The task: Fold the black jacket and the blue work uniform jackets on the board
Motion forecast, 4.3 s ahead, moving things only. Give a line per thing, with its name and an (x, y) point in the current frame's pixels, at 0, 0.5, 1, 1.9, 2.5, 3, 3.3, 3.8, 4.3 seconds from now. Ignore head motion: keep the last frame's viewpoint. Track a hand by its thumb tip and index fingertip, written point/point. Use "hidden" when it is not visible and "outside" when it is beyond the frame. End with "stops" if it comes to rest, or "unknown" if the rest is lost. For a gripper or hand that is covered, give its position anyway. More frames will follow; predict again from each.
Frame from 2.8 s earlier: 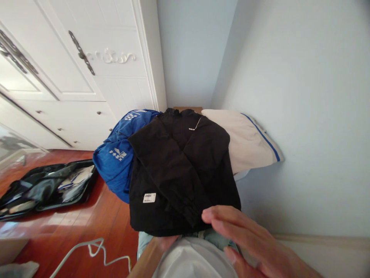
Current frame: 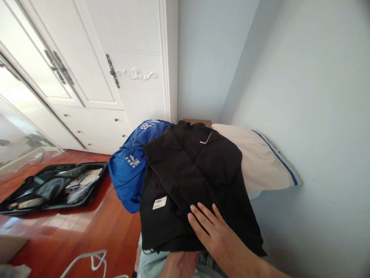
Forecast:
black jacket: (194, 189) (184, 162) (181, 153) (194, 152) (194, 151) (191, 150) (192, 149) (192, 146) (192, 144)
right hand: (205, 230)/(187, 216) (217, 167)/(187, 174) (210, 138)/(194, 148) (194, 129)/(189, 130) (192, 127)/(191, 129) (191, 123)/(193, 130) (193, 123)/(194, 126) (240, 150)/(242, 152) (240, 159)/(242, 159)

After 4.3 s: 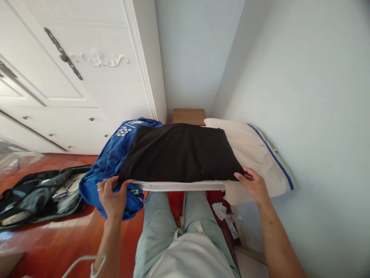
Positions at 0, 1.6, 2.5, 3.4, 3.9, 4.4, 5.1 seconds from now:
left hand: (128, 178)/(120, 178) (143, 135)/(135, 134) (141, 125)/(138, 128) (175, 134)/(175, 126) (166, 135)/(167, 128) (160, 130)/(162, 128) (157, 160)/(157, 149)
right hand: (235, 172)/(238, 168) (217, 127)/(220, 131) (218, 127)/(219, 130) (184, 133)/(185, 128) (189, 133)/(189, 128) (209, 131)/(209, 126) (208, 141)/(209, 135)

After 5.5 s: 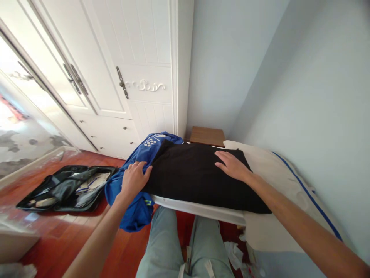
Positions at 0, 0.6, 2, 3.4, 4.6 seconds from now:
black jacket: (201, 175) (206, 180) (195, 179) (199, 177) (198, 172)
left hand: (152, 167)/(147, 164) (143, 185)/(148, 178) (139, 191)/(143, 195) (141, 182)/(138, 187) (138, 181)/(134, 189)
right hand: (215, 163)/(212, 154) (157, 159)/(157, 160) (150, 174)/(151, 177) (172, 168)/(170, 161) (264, 197)/(273, 207)

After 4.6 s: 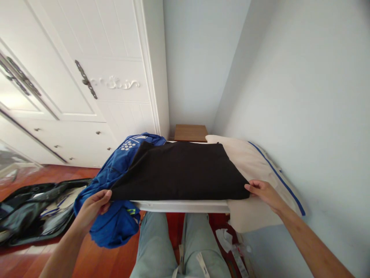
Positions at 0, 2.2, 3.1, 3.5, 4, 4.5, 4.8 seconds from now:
left hand: (114, 191)/(111, 200) (147, 137)/(143, 139) (179, 149)/(177, 142) (179, 149)/(177, 144) (165, 144)/(165, 139) (140, 201)/(145, 198) (140, 201)/(142, 201)
right hand: (243, 185)/(251, 192) (218, 144)/(219, 146) (176, 149)/(179, 143) (179, 150)/(181, 144) (178, 153)/(178, 145) (192, 203)/(191, 203) (195, 201)/(200, 204)

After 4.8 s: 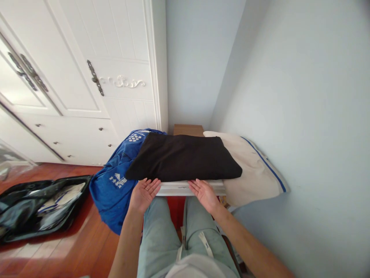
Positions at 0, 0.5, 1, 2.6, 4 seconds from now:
black jacket: (184, 158) (183, 157) (184, 157) (199, 152) (242, 168)
left hand: (149, 181)/(151, 181) (139, 173)/(138, 174) (143, 166)/(142, 162) (157, 144)/(157, 138) (214, 127)/(215, 127)
right hand: (197, 179)/(201, 182) (232, 166)/(227, 165) (239, 151)/(229, 161) (238, 138)/(234, 139) (284, 178)/(275, 176)

